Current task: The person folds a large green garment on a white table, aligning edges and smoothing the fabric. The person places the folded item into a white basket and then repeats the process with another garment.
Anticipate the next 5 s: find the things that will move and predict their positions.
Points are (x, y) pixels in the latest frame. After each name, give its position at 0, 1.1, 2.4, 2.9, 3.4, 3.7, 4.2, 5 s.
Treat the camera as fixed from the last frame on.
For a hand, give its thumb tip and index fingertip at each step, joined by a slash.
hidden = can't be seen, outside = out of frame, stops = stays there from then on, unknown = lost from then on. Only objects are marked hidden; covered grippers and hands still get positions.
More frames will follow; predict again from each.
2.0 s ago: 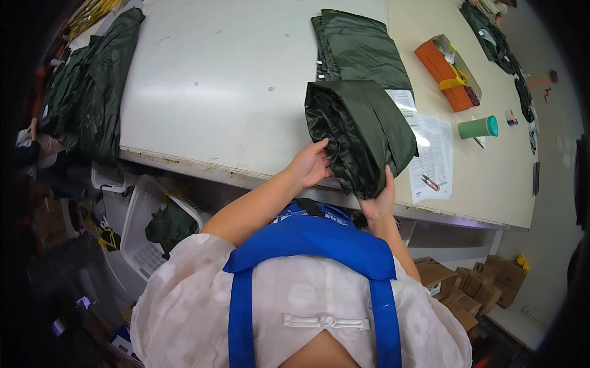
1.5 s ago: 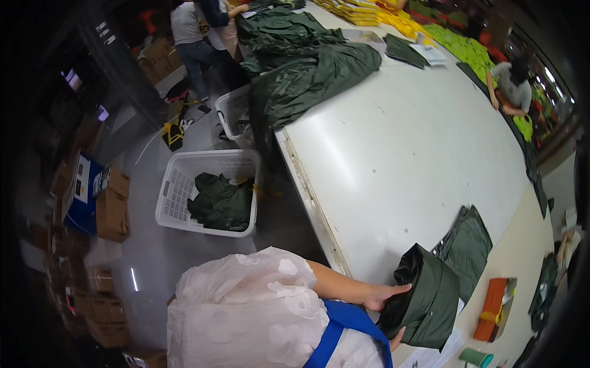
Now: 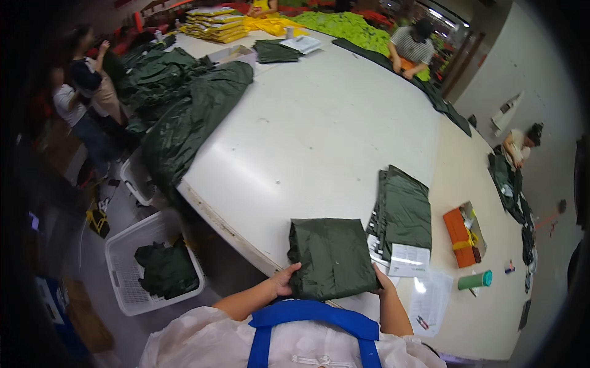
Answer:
folded dark green garment: (331, 259) (322, 254) (312, 263) (303, 252) (307, 257) (313, 254) (313, 291) (390, 299)
left hand: (299, 263)/(316, 268) (288, 258)/(310, 265) (290, 274)/(290, 269) (305, 274)/(307, 276) (311, 282)/(320, 285) (311, 281)/(316, 281) (288, 279)/(295, 274) (385, 228)/(378, 216)
right hand: (373, 262)/(359, 269) (358, 263)/(350, 264) (336, 271)/(333, 266) (303, 299)/(333, 254) (311, 296)/(332, 259) (329, 280)/(337, 256) (341, 312)/(343, 285) (389, 326)/(396, 318)

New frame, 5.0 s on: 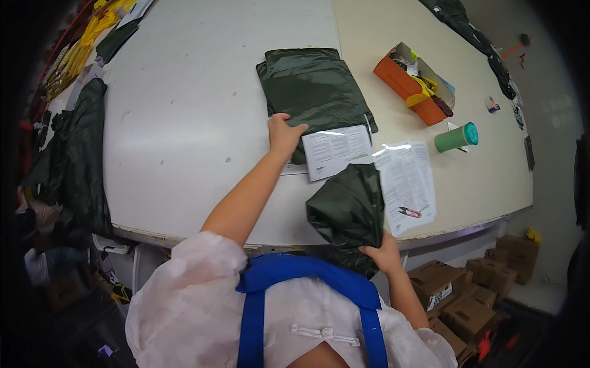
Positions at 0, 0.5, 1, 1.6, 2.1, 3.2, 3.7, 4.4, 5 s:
folded dark green garment: (350, 212) (309, 190) (308, 191) (287, 175) (278, 178) (260, 201) (264, 199) (273, 235) (264, 209)
green pouch with white label: (319, 103) (221, 188) (212, 194) (211, 194) (208, 180) (199, 175) (192, 168) (201, 177) (236, 135)
left hand: (302, 126)/(286, 116) (226, 224)/(202, 206) (218, 227)/(203, 216) (255, 241)/(249, 224) (246, 227)/(233, 208) (210, 211)/(207, 203) (205, 211)/(207, 196) (262, 207)/(263, 203) (234, 210)/(219, 188)
right hand: (362, 248)/(370, 230) (321, 207)/(323, 197) (319, 208)/(324, 199) (299, 196)/(288, 196) (289, 192)/(280, 186) (290, 215)/(287, 197) (279, 203)/(287, 187) (266, 208)/(269, 192) (264, 186)/(271, 176)

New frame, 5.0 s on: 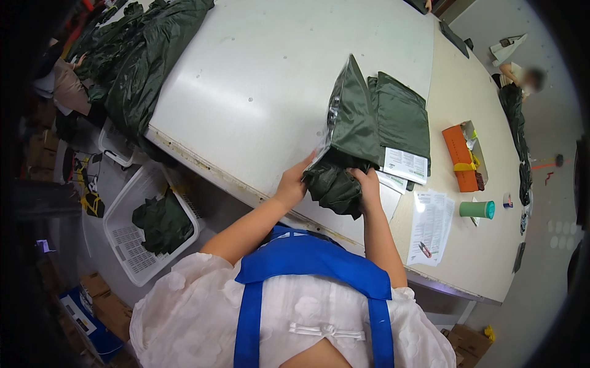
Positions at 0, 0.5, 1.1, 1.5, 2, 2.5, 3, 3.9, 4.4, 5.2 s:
folded dark green garment: (336, 189) (327, 193) (320, 201) (320, 192) (319, 193) (312, 196) (314, 209) (311, 203) (316, 204) (324, 210)
green pouch with white label: (353, 118) (328, 148) (319, 153) (322, 144) (322, 146) (321, 147) (317, 153) (314, 150) (310, 151) (311, 165)
left hand: (310, 177)/(315, 150) (298, 182)/(311, 181) (302, 205)/(315, 190) (308, 205)/(294, 182) (313, 202)/(298, 194) (298, 192)/(287, 186) (311, 201)/(299, 167) (300, 194)/(290, 173) (304, 198)/(289, 177) (299, 219)/(291, 186)
right hand: (351, 169)/(354, 166) (347, 169)/(349, 169) (330, 178)/(327, 168) (328, 168)/(327, 165) (324, 162)/(329, 152) (314, 163)/(323, 148) (303, 169)/(307, 150) (294, 158)/(300, 140) (289, 159)/(292, 140) (347, 191)/(356, 178)

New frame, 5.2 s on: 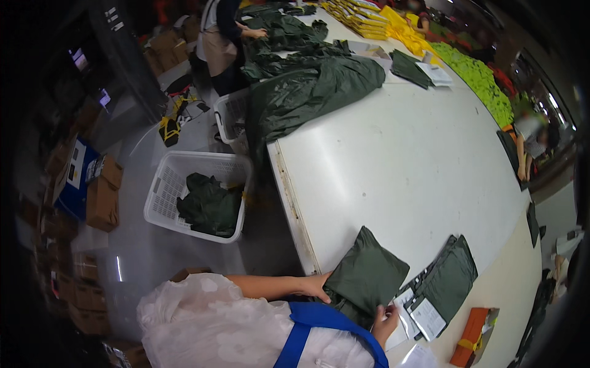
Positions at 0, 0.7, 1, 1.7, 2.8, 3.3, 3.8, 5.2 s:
folded dark green garment: (348, 311) (371, 277) (362, 272) (376, 274) (378, 286) (375, 292) (382, 294) (361, 288)
green pouch with white label: (368, 274) (403, 289) (362, 304) (361, 302) (359, 309) (364, 312) (367, 314) (359, 307)
left hand: (328, 303)/(341, 277) (366, 247)/(370, 248) (364, 264)/(360, 257) (363, 272)/(364, 269) (384, 279)/(380, 292) (361, 290)/(366, 296) (365, 291)/(366, 290) (370, 267)/(375, 263)
right hand: (375, 310)/(388, 305) (366, 316)/(360, 315) (393, 279)/(402, 274) (387, 288)/(399, 275) (378, 300)/(396, 277) (383, 300)/(390, 288) (394, 306)/(398, 293) (379, 295)/(380, 279)

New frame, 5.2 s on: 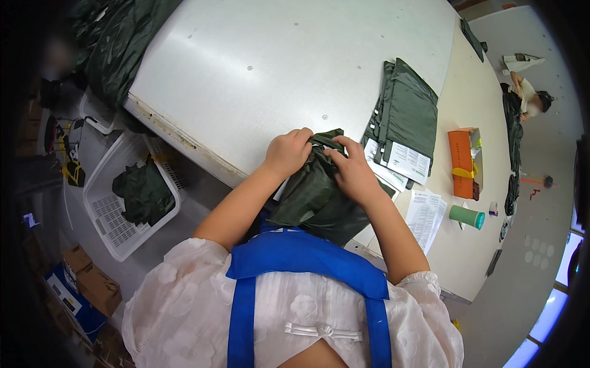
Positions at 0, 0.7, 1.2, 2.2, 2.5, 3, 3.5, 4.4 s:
green pouch with white label: (326, 197) (331, 198) (327, 191) (346, 177) stops
left hand: (308, 144)/(310, 137) (325, 149)/(325, 148) (283, 168)/(282, 165) (301, 167)/(298, 160) (301, 170)/(299, 156) (300, 181)/(296, 164) (312, 176)/(307, 164) (313, 164)/(309, 160)
right hand: (340, 170)/(327, 152) (334, 152)/(346, 132) (337, 152)/(349, 135) (311, 185)/(317, 157) (309, 187)/(308, 164) (314, 182)/(317, 162) (300, 192)/(307, 163) (306, 201)/(322, 159)

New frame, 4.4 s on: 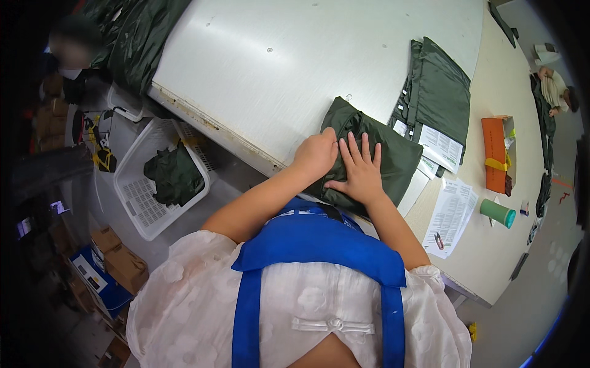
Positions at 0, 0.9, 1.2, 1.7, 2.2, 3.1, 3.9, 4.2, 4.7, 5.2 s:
green pouch with white label: (369, 160) (382, 162) (382, 158) (373, 154) (365, 159) (419, 199) (383, 290) hidden hidden hidden
left hand: (335, 145)/(331, 140) (349, 139)/(348, 133) (348, 136)/(347, 130) (331, 170)/(326, 168) (329, 175)/(324, 167) (394, 183)/(395, 157) (349, 234)/(364, 221) (328, 223)/(334, 205) (242, 204)/(237, 195) (199, 175)/(184, 172)
right hand: (328, 184)/(344, 140) (326, 191)/(323, 188) (339, 170)/(342, 168) (341, 158)/(346, 158) (369, 122)/(380, 112) (371, 197)/(414, 187) (384, 315)/(383, 314) (436, 219)/(440, 212) (254, 155)/(247, 142) (221, 116)/(212, 89)

